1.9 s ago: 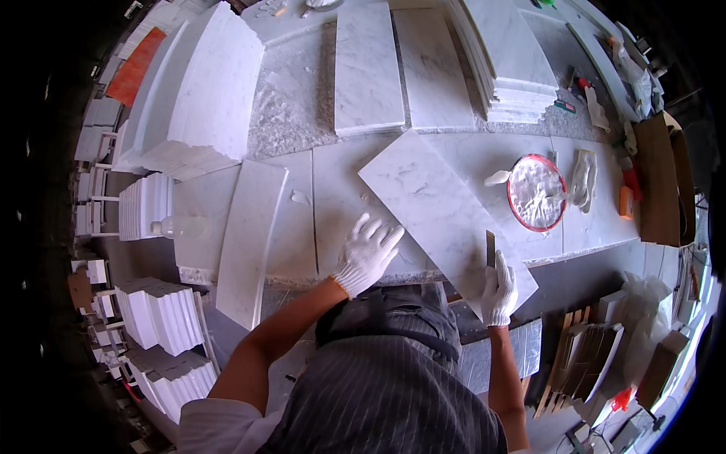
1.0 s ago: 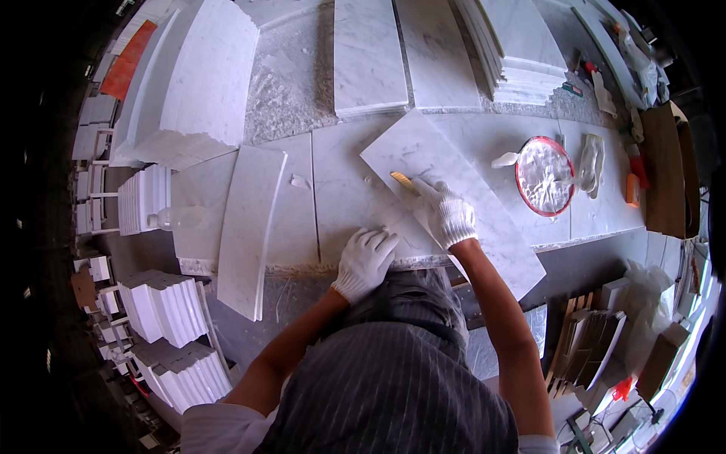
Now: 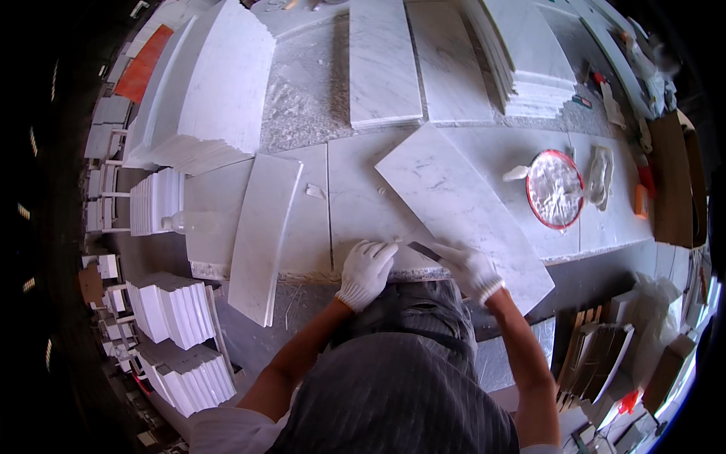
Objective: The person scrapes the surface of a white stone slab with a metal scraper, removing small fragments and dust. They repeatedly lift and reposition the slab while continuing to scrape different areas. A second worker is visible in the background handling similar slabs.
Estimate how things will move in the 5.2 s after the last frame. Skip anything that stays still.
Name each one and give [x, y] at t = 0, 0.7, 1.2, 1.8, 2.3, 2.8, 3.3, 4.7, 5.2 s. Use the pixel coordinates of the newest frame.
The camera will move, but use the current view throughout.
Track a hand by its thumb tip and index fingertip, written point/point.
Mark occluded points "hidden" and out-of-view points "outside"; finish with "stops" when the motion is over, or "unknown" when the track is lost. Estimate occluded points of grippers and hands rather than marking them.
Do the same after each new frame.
metal scraper blade: [424, 251] [471, 250] [473, 247] [474, 246] [473, 246] [519, 235] [557, 197] [556, 209] [556, 209]
small white scrap: [315, 192] [315, 192] [308, 190] [416, 189] [413, 196] [352, 175] stops
left hand: [391, 260]/[395, 246] [423, 240]/[422, 212] [331, 194]/[316, 191] [412, 203]/[414, 199] [408, 208]/[411, 205] [355, 197]/[346, 188] [435, 211]/[432, 173] [458, 280]/[452, 282] [458, 276]/[453, 278]
right hand: [448, 261]/[435, 243] [478, 273]/[485, 252] [482, 271]/[485, 250] [483, 271]/[486, 250] [482, 272]/[486, 250] [517, 256]/[528, 239] [562, 209]/[563, 200] [560, 286]/[568, 276] [540, 310]/[541, 303]

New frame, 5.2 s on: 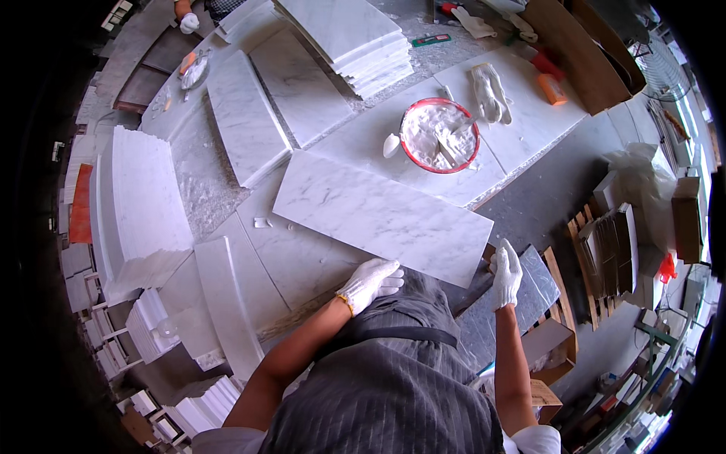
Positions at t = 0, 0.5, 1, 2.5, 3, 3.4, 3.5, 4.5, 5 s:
white veined marble slab: [381, 215] [373, 215] [375, 219] [241, 145] [241, 115] stops
left hand: [394, 263]/[395, 267] [397, 257]/[398, 263] [394, 255]/[406, 257] [230, 163]/[236, 161] [229, 126]/[235, 125] [232, 125]/[237, 126] [231, 125]/[236, 125] [192, 111]/[186, 113] [293, 164]/[288, 139]
right hand: [501, 250]/[501, 242] [448, 219]/[449, 200] [440, 235]/[444, 223] [380, 201]/[377, 180] [389, 206]/[383, 189] stops

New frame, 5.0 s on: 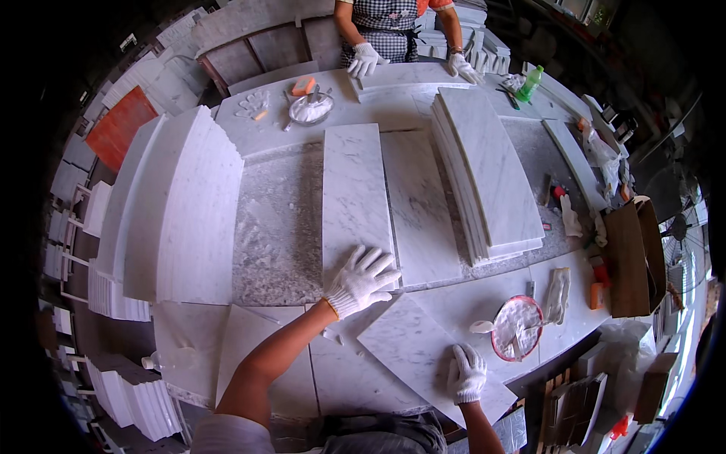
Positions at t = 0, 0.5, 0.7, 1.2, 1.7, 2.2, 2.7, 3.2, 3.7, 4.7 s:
left hand: [390, 297]/[398, 272] [393, 292]/[399, 269] [403, 306]/[408, 276] [418, 389]/[431, 366] [438, 353]/[437, 319] [455, 399]/[471, 372] [476, 421]/[493, 402] [397, 324]/[389, 295] [456, 440]/[468, 431] [422, 413]/[421, 404]
right hand: [455, 362]/[456, 348] [455, 361]/[456, 348] [456, 361]/[457, 348] [456, 356]/[459, 344] [510, 422]/[515, 415] [493, 419]/[494, 412] [473, 414]/[471, 406] [480, 412]/[473, 407] [474, 414]/[471, 407] [525, 397]/[527, 389]

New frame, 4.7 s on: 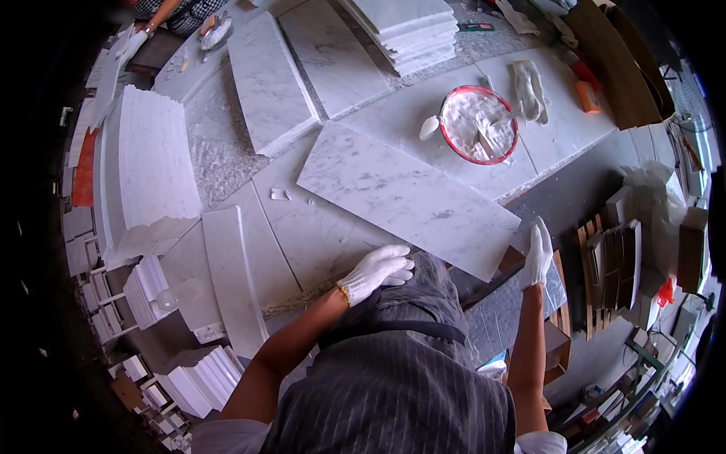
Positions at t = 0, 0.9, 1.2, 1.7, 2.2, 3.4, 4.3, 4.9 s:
white veined marble slab: [408, 199] [402, 197] [400, 198] [395, 201] [388, 206] [268, 81] stops
left hand: [404, 260]/[406, 252] [420, 240]/[423, 240] [416, 238]/[422, 236] [417, 241]/[426, 243] [396, 255]/[401, 256] [245, 83]/[252, 84] [209, 64]/[205, 73] [400, 233]/[396, 200]
right hand: [538, 227]/[539, 218] [455, 193]/[453, 184] [448, 199]/[447, 186] [455, 204]/[450, 188] [436, 205]/[454, 220] [393, 184]/[385, 165] [395, 183]/[387, 162] [414, 190]/[407, 171]

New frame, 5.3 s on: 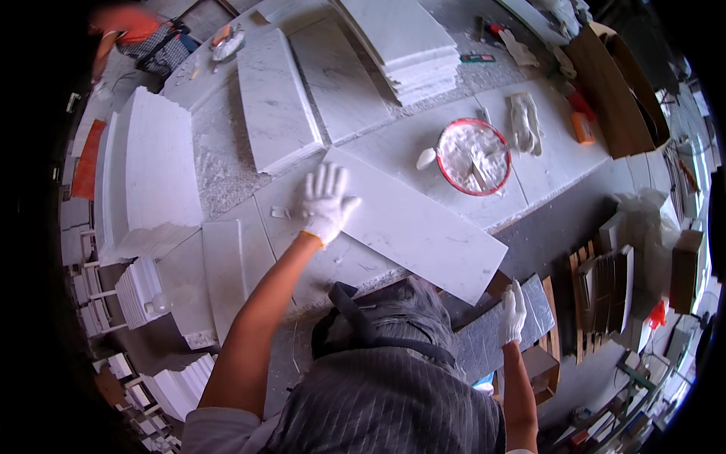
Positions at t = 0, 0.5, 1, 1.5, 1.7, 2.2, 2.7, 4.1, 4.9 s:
metal scraper blade: [478, 175] [478, 175] [478, 175] [477, 173] [478, 172] [468, 185] [464, 182] [412, 225] [387, 230]
small white glue bottle: [427, 158] [427, 158] [427, 158] [427, 158] [427, 158] [397, 169] [348, 236] [333, 231] [336, 211]
left hand: [360, 202]/[346, 171] [445, 291]/[458, 258] [368, 246]/[364, 233] [415, 193]/[403, 170] [421, 172]/[406, 149] [401, 176]/[391, 169] [352, 244]/[345, 237] [345, 238]/[334, 230] [342, 218]/[332, 212]
right hand: [508, 293]/[512, 281] [509, 295]/[500, 286] [516, 240]/[523, 232] [474, 184]/[487, 169] [487, 182]/[484, 176] [482, 199]/[481, 190] [476, 191]/[474, 186] [415, 243]/[414, 239] [393, 245]/[392, 226]

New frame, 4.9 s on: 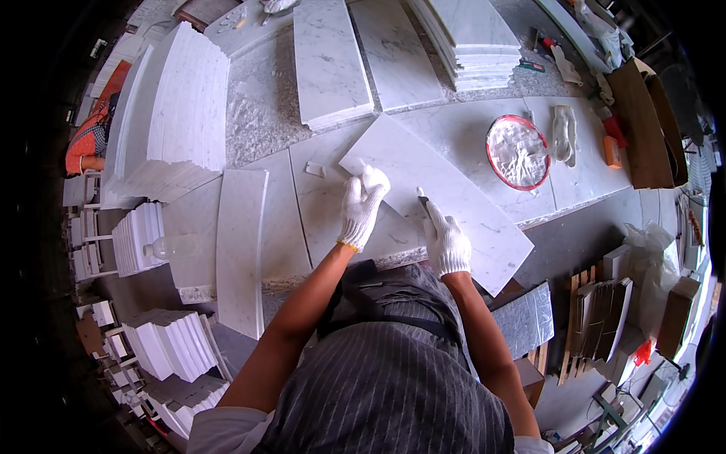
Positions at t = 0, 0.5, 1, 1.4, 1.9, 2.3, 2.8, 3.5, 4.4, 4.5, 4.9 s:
metal scraper blade: [427, 207] [424, 200] [423, 206] [420, 206] [420, 209] [455, 204] [417, 194] [454, 197] stops
small white glue bottle: [374, 179] [375, 179] [374, 179] [374, 179] [376, 179] [378, 189] [380, 193] [378, 196] [391, 193] stops
left hand: [378, 187]/[369, 180] [379, 187]/[367, 182] [380, 186]/[369, 183] [383, 186]/[370, 185] [383, 186]/[373, 182] [377, 197]/[374, 181] [381, 200]/[376, 183] [379, 204]/[374, 187] [385, 200]/[391, 184] stops
right hand: [429, 223]/[430, 204] [428, 219]/[427, 199] [423, 223]/[424, 200] [421, 226]/[423, 204] [420, 229]/[423, 207] [454, 225]/[459, 204] [427, 220]/[425, 193] [455, 225]/[456, 198] stops

